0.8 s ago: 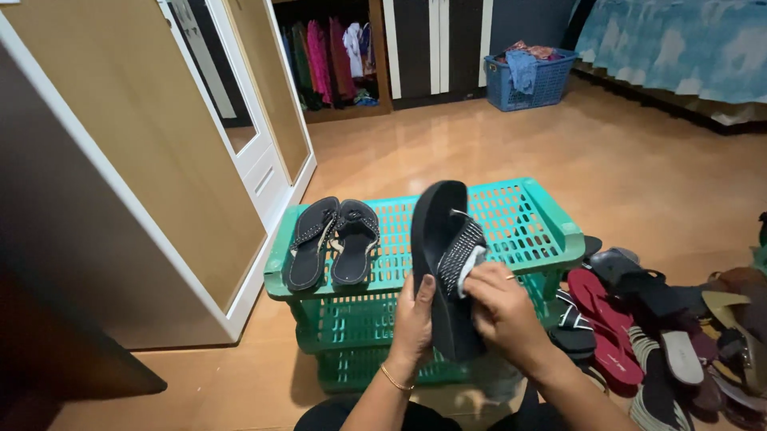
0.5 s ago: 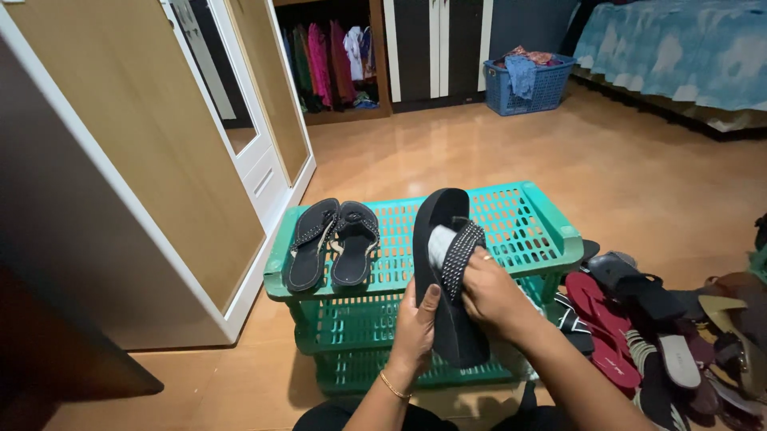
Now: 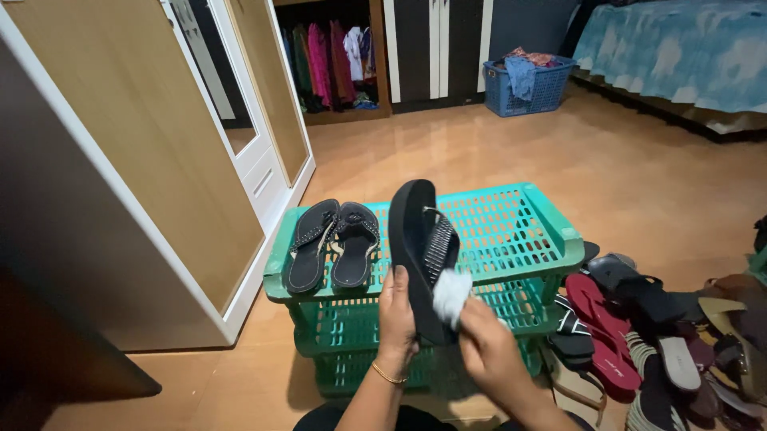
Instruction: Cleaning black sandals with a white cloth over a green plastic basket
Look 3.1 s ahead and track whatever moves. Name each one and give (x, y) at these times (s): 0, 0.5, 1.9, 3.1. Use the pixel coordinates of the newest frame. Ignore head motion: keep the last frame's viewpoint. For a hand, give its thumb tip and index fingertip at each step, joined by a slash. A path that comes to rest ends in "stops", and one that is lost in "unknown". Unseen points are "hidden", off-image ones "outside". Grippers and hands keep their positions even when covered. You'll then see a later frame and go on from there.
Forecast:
black wedge sandal with studded strap: (423, 261) (419, 246) (457, 270) (451, 307)
white cleaning cloth: (452, 297) (468, 303) (521, 255) (574, 300)
left hand: (401, 270)/(407, 261) (406, 256)/(392, 242) (444, 300)/(473, 306) (417, 305)/(434, 290)
right hand: (465, 335)/(440, 301) (488, 332)/(459, 297) (514, 262)/(517, 254) (571, 245)/(563, 229)

